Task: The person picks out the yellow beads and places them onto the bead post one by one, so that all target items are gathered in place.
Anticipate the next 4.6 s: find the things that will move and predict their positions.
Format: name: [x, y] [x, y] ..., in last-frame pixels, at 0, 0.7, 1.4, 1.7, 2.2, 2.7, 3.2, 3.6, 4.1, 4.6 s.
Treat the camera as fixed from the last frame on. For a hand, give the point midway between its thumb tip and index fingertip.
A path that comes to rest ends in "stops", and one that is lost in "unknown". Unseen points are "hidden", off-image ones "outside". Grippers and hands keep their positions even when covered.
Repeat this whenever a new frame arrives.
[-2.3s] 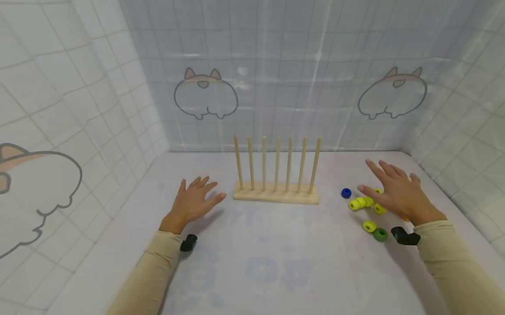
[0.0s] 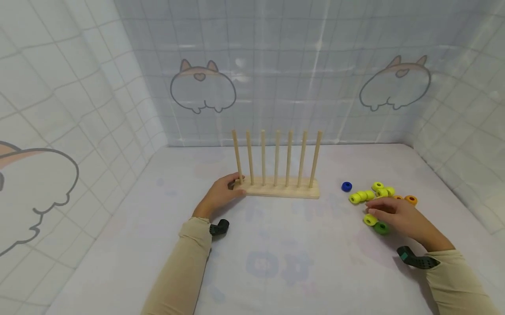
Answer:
yellow bead: [369, 220] [369, 220] [366, 220] [365, 220] [367, 213] [368, 205] [371, 190] [369, 174] [350, 169] [341, 166]
right hand: [363, 209] [363, 218] [360, 218] [359, 218] [359, 212] [363, 204] [367, 188] [364, 172] [344, 167] [335, 163]

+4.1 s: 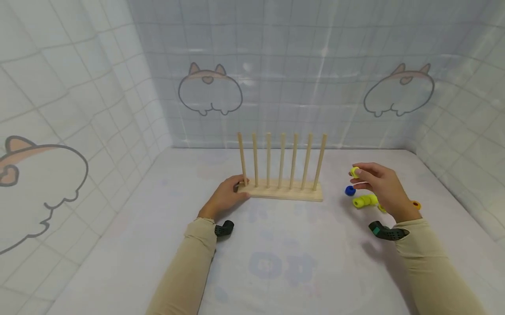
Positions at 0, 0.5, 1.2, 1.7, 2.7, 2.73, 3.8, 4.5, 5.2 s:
yellow bead: [354, 172] [346, 169] [342, 162] [342, 157] [338, 151] [338, 150] [336, 141] [334, 136] [333, 130]
right hand: [349, 170] [339, 166] [336, 158] [334, 154] [329, 147] [330, 147] [328, 138] [326, 133] [326, 128]

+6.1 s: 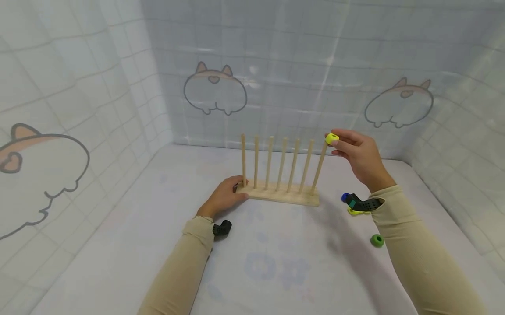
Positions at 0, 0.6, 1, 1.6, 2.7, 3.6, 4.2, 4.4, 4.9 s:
yellow bead: [332, 139] [331, 137] [329, 137] [328, 138] [313, 192] stops
right hand: [325, 136] [323, 134] [322, 134] [322, 135] [325, 134] [341, 148] [356, 163] [364, 166] [375, 176]

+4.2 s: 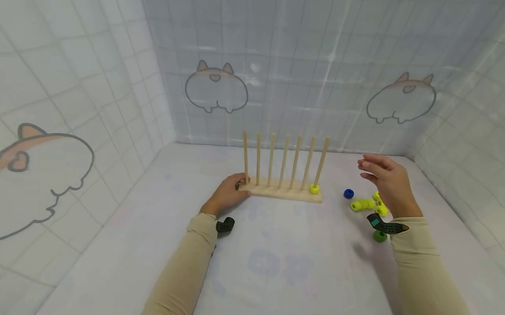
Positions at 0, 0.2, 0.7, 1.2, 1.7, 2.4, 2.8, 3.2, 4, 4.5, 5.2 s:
right hand: [357, 160] [365, 163] [377, 172] [385, 183] [388, 189] [388, 199] [385, 202] [382, 204] [380, 211] stops

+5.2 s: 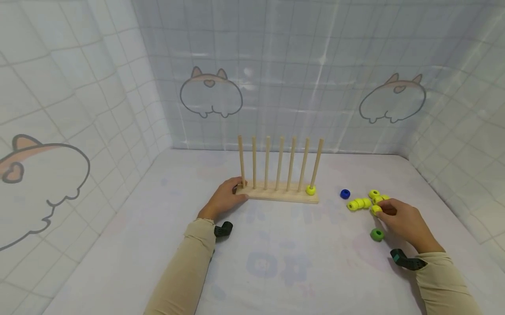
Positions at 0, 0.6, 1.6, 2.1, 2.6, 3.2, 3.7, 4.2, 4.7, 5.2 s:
yellow bead: [376, 210] [377, 202] [379, 197] [379, 195] [379, 187] [368, 182] [356, 176] [348, 163] [342, 152] [339, 146]
right hand: [373, 212] [374, 204] [379, 197] [376, 193] [376, 185] [364, 178] [353, 173] [343, 160] [337, 149] [333, 143]

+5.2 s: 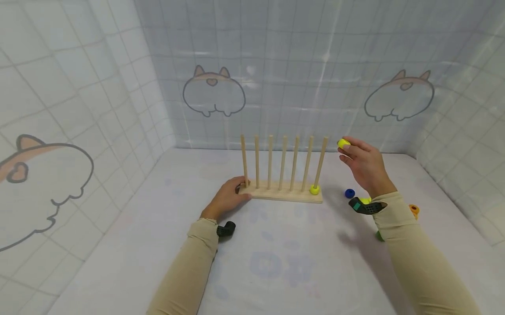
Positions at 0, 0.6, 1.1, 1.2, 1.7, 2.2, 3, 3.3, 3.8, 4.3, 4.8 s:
yellow bead: [343, 144] [340, 137] [334, 134] [333, 134] [331, 133] [329, 135] [327, 138] stops
right hand: [337, 141] [333, 134] [327, 132] [326, 132] [323, 132] [321, 133] [319, 136] stops

